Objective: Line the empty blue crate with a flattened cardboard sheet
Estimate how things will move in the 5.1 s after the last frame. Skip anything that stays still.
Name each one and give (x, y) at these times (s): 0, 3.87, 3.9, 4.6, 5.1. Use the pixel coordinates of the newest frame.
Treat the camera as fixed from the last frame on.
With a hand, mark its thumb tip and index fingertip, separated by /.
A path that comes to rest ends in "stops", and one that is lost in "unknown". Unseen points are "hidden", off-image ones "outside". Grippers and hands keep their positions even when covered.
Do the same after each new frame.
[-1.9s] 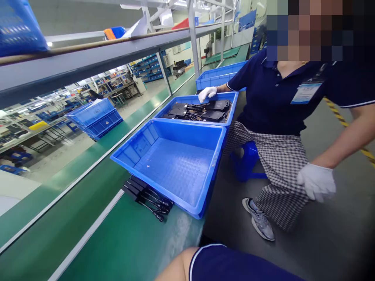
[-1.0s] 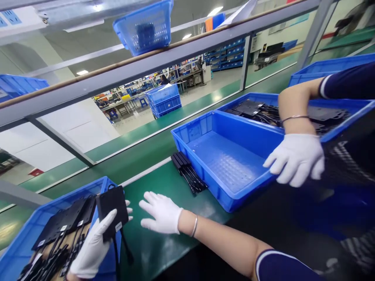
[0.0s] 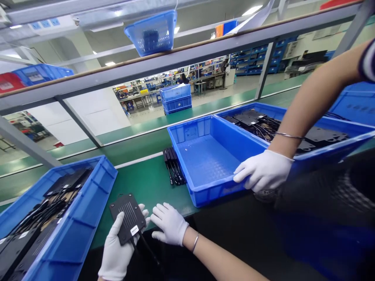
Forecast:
black power adapter with cables: (128, 218) (114, 211) (115, 209) (127, 204) (127, 202)
left hand: (126, 216)/(132, 205) (104, 207)/(123, 199) (103, 206)/(122, 198) (126, 199)/(137, 196) (121, 197)/(132, 196)
right hand: (151, 238)/(153, 220) (127, 221)/(123, 212) (128, 220)/(124, 213) (118, 222)/(130, 185) (126, 198)/(132, 189)

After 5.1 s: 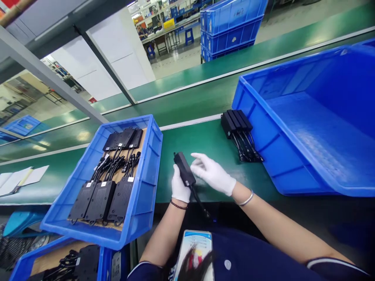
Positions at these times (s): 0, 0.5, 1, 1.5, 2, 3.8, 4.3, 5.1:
black power adapter with cables: (184, 169) (212, 121) (220, 126) (219, 124) (219, 124) (219, 124) (219, 124) hidden
black power adapter with cables: (112, 141) (112, 141) (112, 141) (112, 144) (101, 106) (178, 156) hidden hidden
flattened brown cardboard sheet: hidden hidden hidden hidden hidden (90, 183) (90, 156) (193, 168)
left hand: (176, 163)/(187, 163) (182, 182)/(189, 174) (77, 215)/(93, 190) (133, 148)/(120, 138) (107, 109)/(103, 105) (104, 196)/(97, 188) (158, 186)/(151, 187) (147, 166)/(158, 152)
right hand: (190, 168)/(190, 157) (217, 125)/(220, 117) (221, 129)/(223, 123) (208, 139)/(213, 128) (202, 148)/(202, 135) (181, 154)/(182, 147) (203, 138)/(205, 112) (209, 175)/(195, 175)

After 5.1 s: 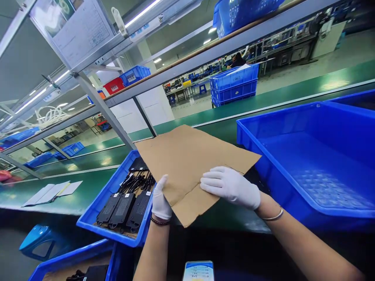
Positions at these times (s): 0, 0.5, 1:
flattened brown cardboard sheet: (190, 166) (185, 145) (192, 147)
left hand: (166, 175)/(174, 169) (196, 188)/(189, 176) (192, 193)/(189, 191)
right hand: (210, 189)/(200, 189) (195, 181)/(193, 161) (191, 191)/(185, 174)

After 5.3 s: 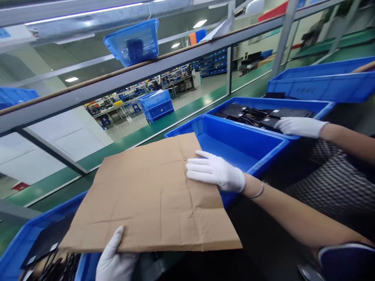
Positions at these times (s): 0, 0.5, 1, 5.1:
flattened brown cardboard sheet: (152, 195) (185, 178) (199, 170) (218, 156)
left hand: (136, 226)/(146, 205) (146, 210)/(154, 200) (140, 177)/(138, 173) unknown

